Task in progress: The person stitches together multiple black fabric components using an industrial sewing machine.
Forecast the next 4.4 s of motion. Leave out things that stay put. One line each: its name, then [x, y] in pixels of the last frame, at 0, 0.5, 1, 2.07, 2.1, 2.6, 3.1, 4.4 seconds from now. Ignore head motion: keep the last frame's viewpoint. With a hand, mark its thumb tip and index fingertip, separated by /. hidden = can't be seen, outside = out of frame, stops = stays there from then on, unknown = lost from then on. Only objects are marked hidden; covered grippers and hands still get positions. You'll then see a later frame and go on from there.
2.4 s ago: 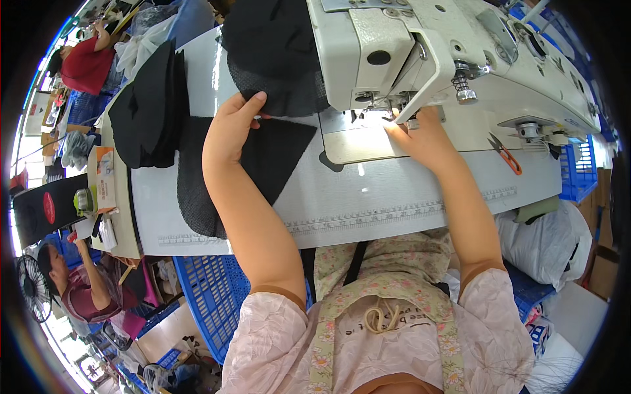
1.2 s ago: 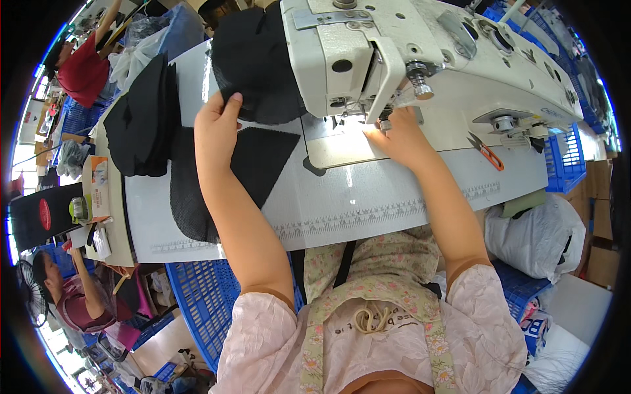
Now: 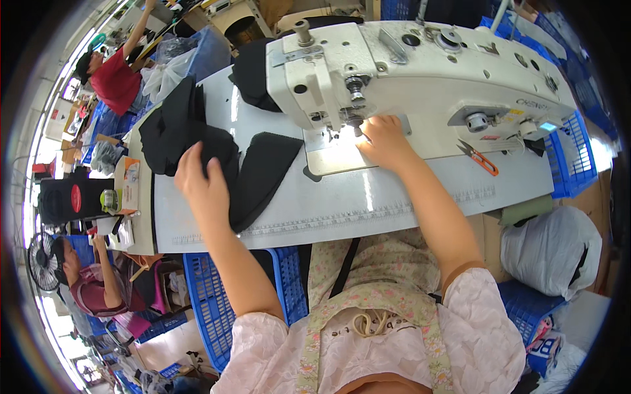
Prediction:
black fabric panel: [202, 153] [224, 158] stops
black fabric panel: [252, 79] [251, 69] [247, 72] [317, 140] stops
left hand: [212, 162]/[199, 146] [259, 93]/[241, 95] [286, 78]/[287, 66] [319, 138]/[310, 122] [319, 140]/[309, 124] [322, 146]/[313, 133] [325, 149]/[317, 134] [326, 143]/[315, 138]
right hand: [361, 141]/[365, 131] [362, 149]/[367, 138] [360, 142]/[359, 115] [359, 147]/[360, 145] [358, 149]/[358, 145] [361, 156]/[359, 153] stops

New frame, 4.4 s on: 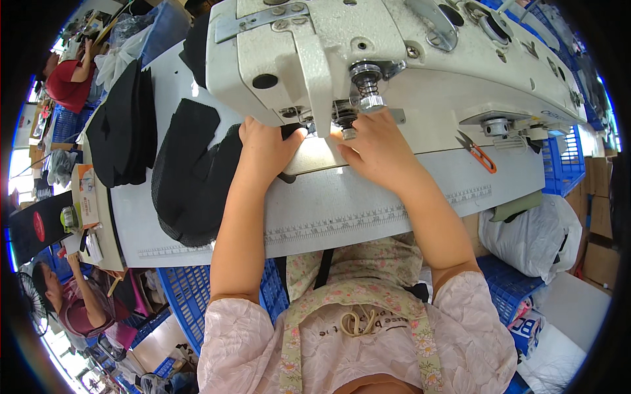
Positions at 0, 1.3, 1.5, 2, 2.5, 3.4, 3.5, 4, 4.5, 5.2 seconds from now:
black fabric panel: [289, 129] [283, 129] [284, 128] [268, 146] [193, 164] stops
black fabric panel: hidden hidden hidden hidden [203, 52] [198, 46] [198, 46] [202, 53] [296, 130] [298, 138]
left hand: [299, 130]/[285, 124] [290, 125]/[283, 117] [292, 124]/[281, 118] [253, 108]/[248, 112] [169, 209]/[135, 196] [212, 73]/[195, 72] [214, 72]/[194, 66] [259, 47]/[259, 29] [292, 115]/[284, 98] [292, 127]/[279, 124]
right hand: [348, 147]/[347, 144] [340, 145]/[344, 140] [340, 144]/[345, 139] [332, 143]/[349, 133] [336, 143]/[344, 127] [337, 140]/[352, 130] [338, 139]/[351, 129] [340, 133]/[354, 120] [334, 139]/[354, 135] [342, 144]/[339, 135]

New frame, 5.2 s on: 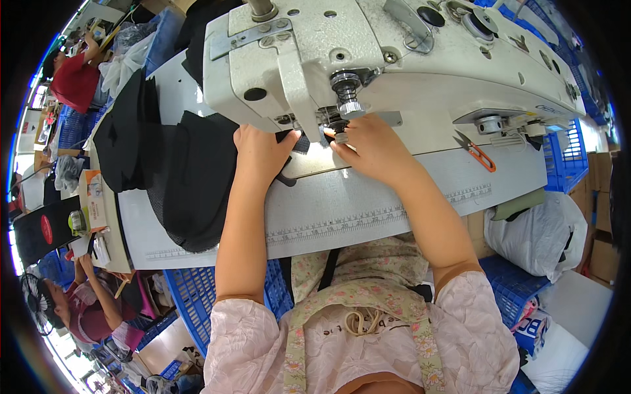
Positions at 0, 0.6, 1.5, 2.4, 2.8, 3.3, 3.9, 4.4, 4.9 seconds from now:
black fabric panel: [299, 142] [296, 138] [288, 135] [290, 134] [267, 136] [239, 139] [209, 144] [182, 167] [182, 167]
left hand: [293, 132]/[280, 129] [301, 137]/[285, 134] [292, 135]/[287, 122] [291, 131]/[286, 119] [289, 130]/[285, 122] [290, 128]/[285, 118] [183, 166]/[180, 171] [209, 88]/[188, 92] [243, 68]/[246, 57]
right hand: [341, 147]/[338, 138] [342, 150]/[341, 141] [342, 148]/[347, 147] [332, 146]/[353, 125] [332, 147]/[350, 144] [331, 147]/[357, 148] [336, 146]/[346, 131] [337, 147]/[346, 134] [337, 143]/[354, 131]

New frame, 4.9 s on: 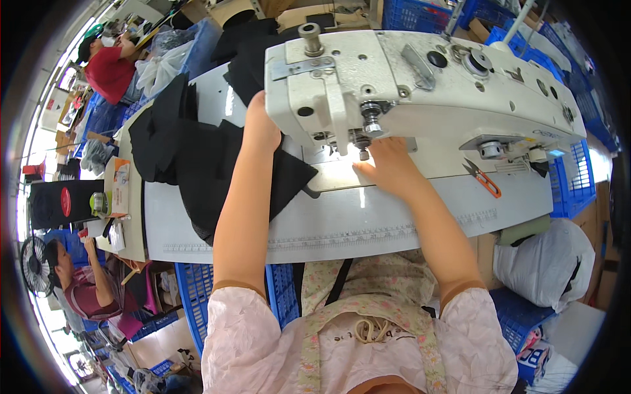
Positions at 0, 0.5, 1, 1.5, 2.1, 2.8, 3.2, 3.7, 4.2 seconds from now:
black fabric panel: [249, 74] [240, 86] [320, 165] [324, 163] [316, 158] [312, 156] [312, 155] [313, 155] hidden
left hand: [281, 89]/[283, 79] [312, 124]/[308, 107] [320, 161]/[311, 149] [321, 157]/[314, 149] [323, 161]/[316, 147] [316, 153]/[313, 142] [315, 149]/[312, 143] [315, 151]/[313, 140] [315, 148]/[307, 141]
right hand: [357, 164]/[373, 156] [354, 158]/[369, 156] [361, 171]/[360, 165] [358, 167]/[372, 166] [364, 173]/[362, 167] [359, 170]/[369, 167] [354, 167]/[377, 169] [361, 172]/[362, 166] [354, 169]/[365, 163]

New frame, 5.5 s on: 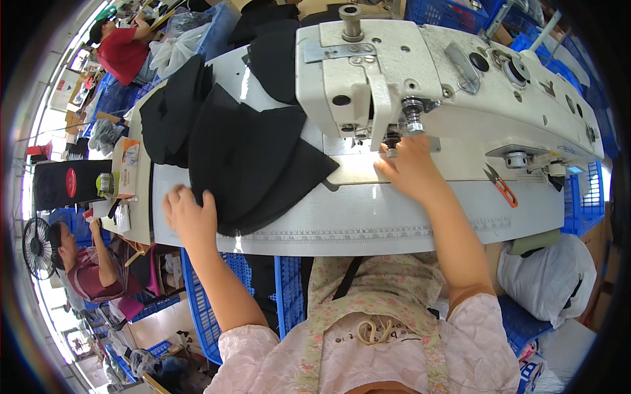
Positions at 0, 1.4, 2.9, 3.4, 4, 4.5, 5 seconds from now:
black fabric panel: [274, 64] [266, 63] [343, 152] [343, 152] [338, 147] stops
left hand: [201, 191]/[185, 183] [335, 101]/[331, 81] [344, 150]/[338, 138] [346, 154]/[342, 137] [345, 145]/[341, 135] [342, 141]/[340, 134] [339, 144]/[338, 136]
right hand: [379, 165]/[387, 151] [380, 161]/[391, 148] [385, 168]/[389, 163] [387, 168]/[393, 165] [378, 165]/[404, 150] [377, 167]/[395, 155] [381, 167]/[383, 160]

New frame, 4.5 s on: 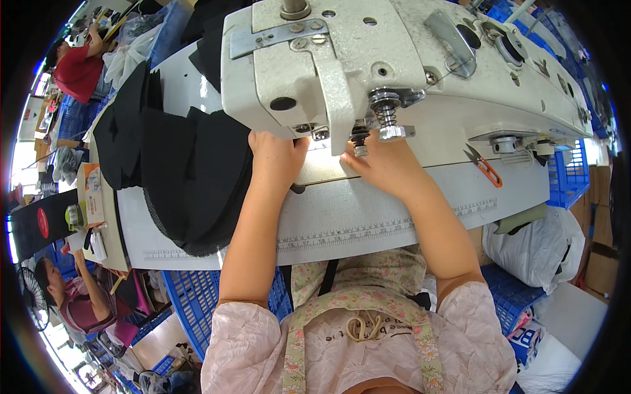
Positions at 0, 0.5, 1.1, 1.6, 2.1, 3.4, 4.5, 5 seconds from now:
black fabric panel: [297, 142] [295, 142] [293, 140] [293, 141] [293, 143] [197, 142] [163, 168] [163, 168]
black fabric panel: hidden hidden hidden hidden hidden [216, 57] [213, 39] [215, 61]
left hand: [302, 134]/[299, 127] [299, 138]/[297, 130] [299, 133]/[292, 129] [299, 134]/[292, 132] [300, 137]/[297, 128] [173, 161]/[169, 174] [253, 51]/[254, 45] [287, 72]/[282, 56]
right hand: [343, 159]/[362, 143] [348, 159]/[350, 150] [347, 157]/[348, 149] [343, 157]/[346, 140] [345, 158]/[347, 146] [354, 155]/[355, 137] [349, 149]/[362, 136] [360, 132]/[366, 113]

